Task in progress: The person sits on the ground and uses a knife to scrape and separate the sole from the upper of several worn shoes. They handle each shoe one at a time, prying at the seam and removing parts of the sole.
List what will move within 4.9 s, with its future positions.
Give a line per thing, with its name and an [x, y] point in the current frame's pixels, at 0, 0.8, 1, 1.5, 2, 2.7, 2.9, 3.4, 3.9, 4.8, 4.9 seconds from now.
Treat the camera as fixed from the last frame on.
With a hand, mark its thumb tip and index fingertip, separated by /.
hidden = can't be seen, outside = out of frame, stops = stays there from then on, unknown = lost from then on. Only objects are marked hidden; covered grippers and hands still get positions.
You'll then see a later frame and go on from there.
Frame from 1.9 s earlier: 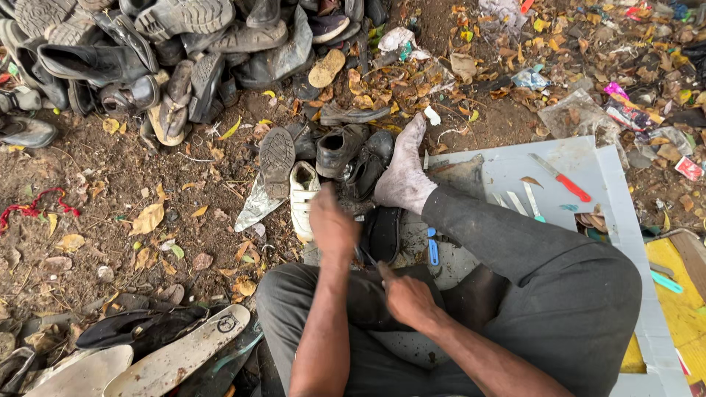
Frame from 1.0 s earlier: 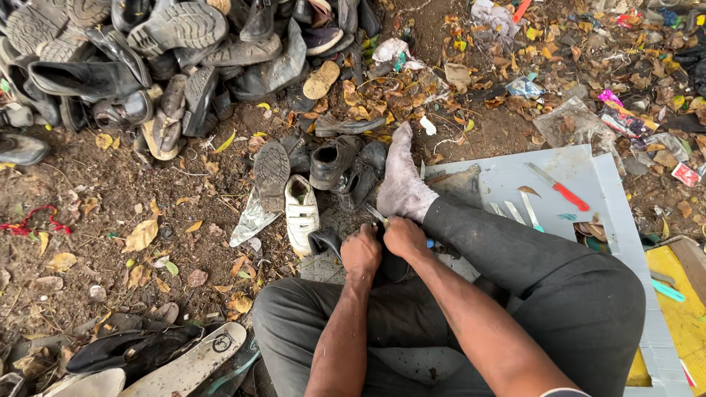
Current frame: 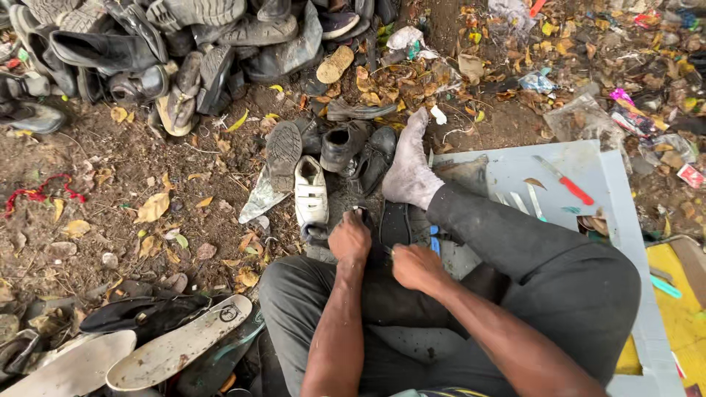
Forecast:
yellow-handled knife: [388, 250] [406, 253] [403, 247] [418, 220] [411, 233] [394, 228] [396, 237] [397, 228] [404, 240] hidden hidden
black shoe with ribbed sole: [395, 227] [393, 237] [390, 231] [394, 221] [392, 245] hidden hidden hidden hidden hidden hidden
black shoe upper piece: [318, 235] [318, 252] [314, 245] hidden hidden hidden hidden hidden hidden hidden hidden
white velcro sneaker: [311, 195] [311, 195] [311, 195] [311, 195] [311, 195] [311, 195] [296, 189] [347, 219] [358, 225] [372, 214] [371, 213]
left hand: [357, 213]/[353, 221] [388, 230]/[362, 218] [372, 227]/[358, 223] [183, 293]/[192, 292] [370, 272]/[369, 264] [235, 181]/[228, 177] [316, 201]/[291, 179] [333, 221]/[323, 212] [337, 240]/[330, 237] [359, 244]/[361, 238] [359, 244]/[361, 235]
right hand: [402, 261]/[402, 259] [412, 256]/[413, 256] [414, 256]/[416, 255] [409, 237]/[417, 238] [404, 259]/[413, 255] [393, 244]/[395, 252] [395, 246]/[397, 252] [397, 239]/[396, 243] [413, 253]/[408, 256] [383, 247]/[384, 243] [380, 248]/[381, 249]

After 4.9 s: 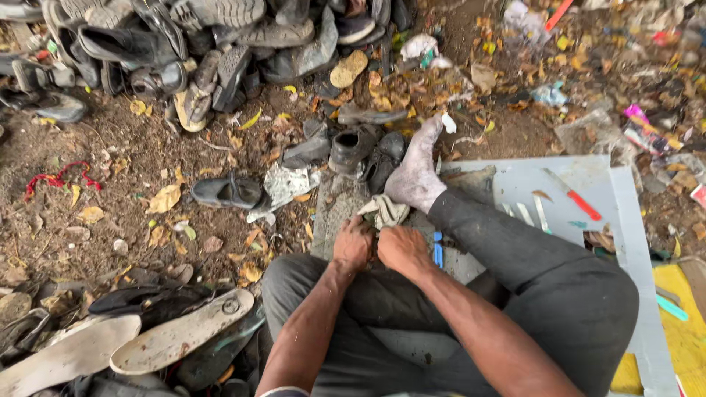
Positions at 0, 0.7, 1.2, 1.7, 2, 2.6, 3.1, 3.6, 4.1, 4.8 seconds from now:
yellow-handled knife: hidden [386, 229] [384, 248] [386, 253] [382, 249] [403, 272] [418, 260] [417, 268] [427, 256] [411, 257]
white velcro sneaker: [382, 213] [378, 210] [380, 216] [380, 216] [381, 217] [401, 221] [420, 222] [425, 232] [382, 239] [378, 236]
left hand: [369, 242]/[371, 234] [363, 236]/[362, 231] [366, 235]/[365, 228] [370, 236]/[368, 230] [374, 237]/[373, 230] [411, 242]/[410, 241] [435, 238]/[434, 237] [421, 250]/[432, 238] [423, 248]/[410, 237] [404, 210]/[393, 208]
right hand: [390, 247]/[391, 248] [393, 249]/[393, 243] [391, 260]/[390, 251] [393, 266]/[390, 267] [386, 260]/[385, 263] [405, 285]/[404, 287] [412, 268]/[409, 271] [410, 266]/[408, 271] [426, 257]/[425, 269] [411, 254]/[411, 256]

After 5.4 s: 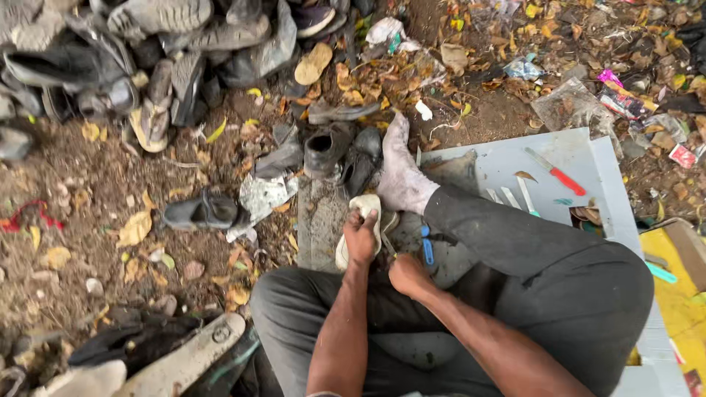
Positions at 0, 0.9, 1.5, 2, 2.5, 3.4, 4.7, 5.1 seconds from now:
yellow-handled knife: [389, 249] [393, 272] [385, 233] [388, 248] [376, 246] [380, 271] [402, 277] [406, 266]
white velcro sneaker: [360, 229] [371, 226] [357, 214] [360, 215] [349, 223] [353, 229] [375, 226] [386, 225]
left hand: [375, 213]/[373, 210] [382, 224]/[367, 212] [376, 215]/[362, 205] [372, 214]/[361, 204] [359, 216]/[347, 207] [353, 213]/[346, 209] [393, 227]/[371, 229] [397, 223]/[380, 231]
right hand: [389, 259]/[392, 264] [395, 278]/[394, 284] [393, 245]/[394, 247] [395, 262]/[398, 266] [386, 260]/[388, 268] [378, 277]/[383, 289] [402, 281]/[407, 289] [405, 285]/[411, 287]

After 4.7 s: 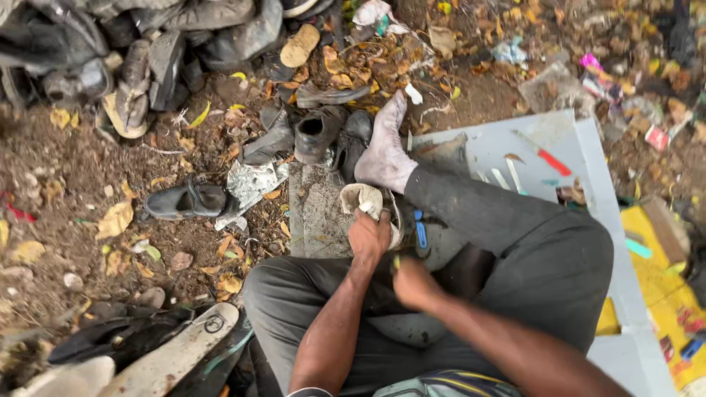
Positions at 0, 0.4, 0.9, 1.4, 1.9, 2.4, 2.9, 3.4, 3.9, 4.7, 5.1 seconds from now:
yellow-handled knife: [396, 260] [401, 249] [399, 246] [417, 239] hidden hidden hidden [400, 241] hidden hidden [416, 221]
white velcro sneaker: [368, 210] [379, 208] [376, 211] [374, 222] [372, 232] [374, 233] [381, 234] [378, 237] [373, 247] [370, 272] [362, 232]
left hand: [387, 210]/[365, 213] [390, 207]/[373, 215] [369, 211]/[373, 211] [370, 214]/[359, 202] [365, 209]/[355, 205] [362, 207]/[358, 209] [363, 215]/[359, 216] [360, 219]/[356, 220] [370, 240]/[365, 234] [378, 287]/[380, 277] [347, 239]/[331, 232]
right hand: [396, 264]/[401, 271] [400, 268]/[406, 269] [400, 258]/[405, 259] [412, 247]/[418, 223] [386, 215]/[375, 198] [401, 233]/[389, 209] [406, 240]/[396, 220] [414, 246]/[402, 229] [414, 246]/[410, 241] [424, 249]/[420, 245] [437, 235]/[427, 223]

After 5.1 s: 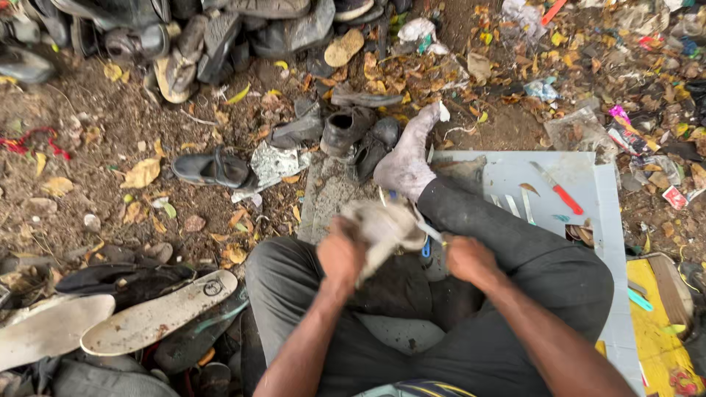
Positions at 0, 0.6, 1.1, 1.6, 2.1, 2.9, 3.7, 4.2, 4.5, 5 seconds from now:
yellow-handled knife: [432, 233] [410, 241] [410, 229] [404, 222] [409, 237] [393, 228] [416, 211] [415, 219] [411, 237] [386, 211]
white velcro sneaker: [381, 232] [371, 204] [310, 206] hidden hidden hidden hidden hidden hidden hidden
white sneaker sole: [397, 204] [397, 204] [397, 204] [397, 204] [374, 256] hidden hidden hidden hidden hidden
black strap shoe: [212, 170] [212, 170] [212, 170] [212, 170] [212, 170] [212, 170] [348, 207] [374, 202] [377, 198] [373, 190]
left hand: [364, 236]/[350, 226] [397, 216]/[385, 187] [300, 209]/[280, 198] [216, 330]/[202, 317] [356, 256]/[354, 254] [239, 161]/[212, 170] [349, 229]/[347, 215] [367, 225]/[372, 217] [377, 219]/[370, 207] [373, 220]/[371, 211]
right hand: [451, 250]/[442, 237] [416, 249]/[411, 237] [420, 245]/[419, 229] [395, 236]/[407, 230] [401, 253]/[404, 253] [391, 239]/[396, 243] [411, 227]/[413, 229] [417, 236]/[415, 243] [419, 243]/[423, 243] [391, 220]/[395, 219]

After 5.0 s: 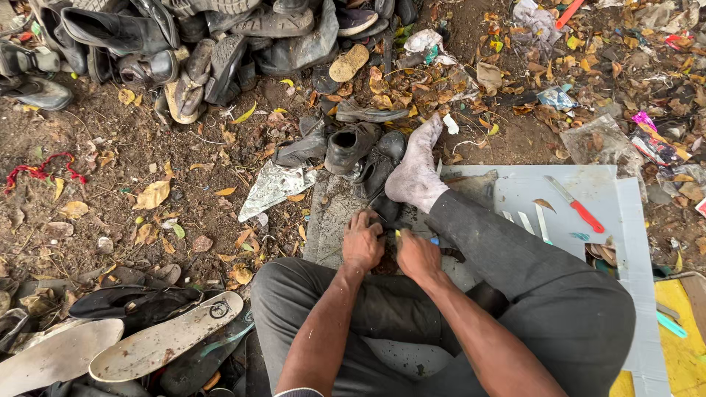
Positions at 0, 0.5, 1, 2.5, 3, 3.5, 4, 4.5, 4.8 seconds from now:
yellow-handled knife: [396, 232] [397, 236] [395, 235] [397, 276] [425, 268] [422, 261] [422, 276] [418, 270] [421, 253]
black strap shoe: [382, 213] [382, 210] [384, 212] [390, 221] [409, 233] [407, 228] [409, 222] [422, 228] [431, 225]
left hand: [383, 241]/[380, 232] [381, 236]/[376, 230] [382, 234]/[373, 231] [390, 259]/[385, 248] [424, 257]/[416, 250] [425, 253]/[420, 256] [426, 239]/[423, 242] [424, 220]/[423, 221] [432, 224]/[438, 219]
right hand: [401, 241]/[406, 239] [408, 251]/[410, 244] [400, 241]/[405, 241] [397, 280]/[399, 280] [426, 271]/[426, 271] [424, 274]/[426, 280] [421, 290]/[419, 287] [415, 283]/[419, 281] [415, 256]/[418, 256]

